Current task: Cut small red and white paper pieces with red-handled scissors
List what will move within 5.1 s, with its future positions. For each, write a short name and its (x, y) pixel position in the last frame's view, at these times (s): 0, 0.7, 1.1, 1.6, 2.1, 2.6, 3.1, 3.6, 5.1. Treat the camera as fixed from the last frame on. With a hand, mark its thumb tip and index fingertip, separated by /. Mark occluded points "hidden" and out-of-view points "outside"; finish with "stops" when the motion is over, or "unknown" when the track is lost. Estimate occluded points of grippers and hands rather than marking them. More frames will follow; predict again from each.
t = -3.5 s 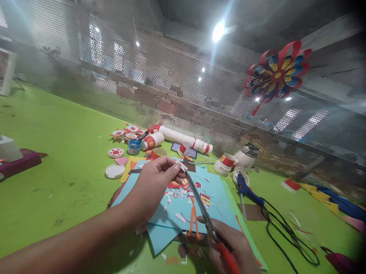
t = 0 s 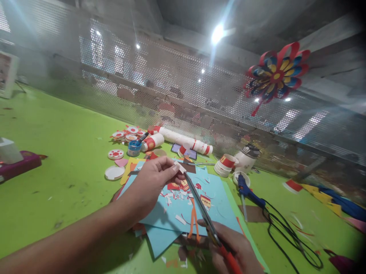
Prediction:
red-handled scissors: (210, 228) (212, 231) (211, 231) (210, 229) (212, 232) (213, 233) (213, 235) hidden (209, 238)
small red and white paper piece: (181, 168) (181, 169) (181, 168) (180, 169) (180, 170) (179, 172) (178, 172) (178, 172) (174, 167)
left hand: (183, 166)/(183, 173) (184, 169)/(182, 173) (183, 169)/(182, 174) (184, 168)/(180, 173) (183, 170)/(180, 174) (183, 171)/(180, 175) (182, 172)/(178, 176) (182, 173)/(179, 176) (179, 167)/(174, 169)
right hand: (205, 244)/(193, 231) (203, 249)/(195, 228) (204, 248)/(195, 231) (202, 245)/(188, 237) (201, 247)/(189, 242) (198, 248)/(189, 242) (203, 245)/(190, 242) unknown

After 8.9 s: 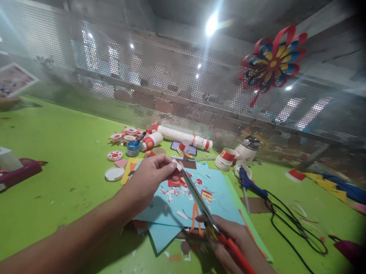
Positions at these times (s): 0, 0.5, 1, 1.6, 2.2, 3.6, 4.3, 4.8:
right hand: (203, 235)/(190, 232) (203, 234)/(191, 232) (205, 239)/(192, 230) (203, 236)/(191, 231) (202, 236)/(190, 228) (205, 236)/(196, 224) (202, 233)/(192, 224) (202, 236)/(190, 236)

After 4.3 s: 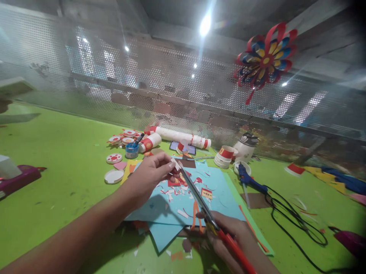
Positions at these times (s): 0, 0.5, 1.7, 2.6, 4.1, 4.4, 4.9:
right hand: (203, 230)/(193, 222) (202, 232)/(191, 234) (200, 236)/(191, 233) (201, 234)/(193, 229) (203, 232)/(192, 228) stops

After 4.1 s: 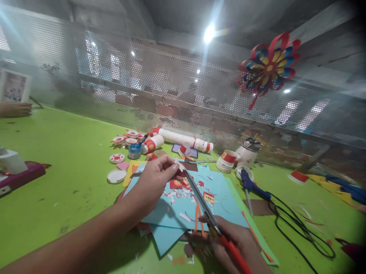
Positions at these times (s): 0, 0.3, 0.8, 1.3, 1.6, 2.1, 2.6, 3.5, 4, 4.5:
red-handled scissors: (213, 226) (213, 225) (213, 225) (212, 226) (212, 225) (211, 224) (213, 226) (208, 224) (206, 223) (212, 227)

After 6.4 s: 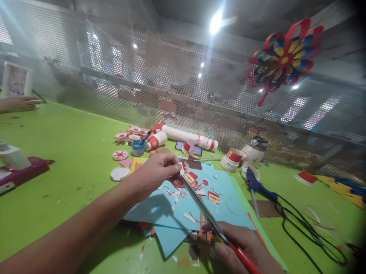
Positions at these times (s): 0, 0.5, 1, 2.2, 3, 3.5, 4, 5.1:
red-handled scissors: (219, 232) (219, 233) (217, 232) (216, 233) (228, 207) (229, 195) (230, 193) (225, 181)
left hand: (187, 167)/(181, 172) (187, 166)/(181, 171) (185, 166)/(182, 172) (186, 167)/(181, 172) (189, 165)/(183, 171) (193, 178)/(185, 178) (190, 179)/(185, 177) (186, 171)/(180, 168)
right hand: (214, 245)/(202, 250) (212, 244)/(199, 247) (211, 244)/(203, 253) (208, 246)/(202, 252) (219, 209)/(216, 202) (224, 196)/(226, 193) (227, 196)/(228, 191) (224, 185)/(223, 181)

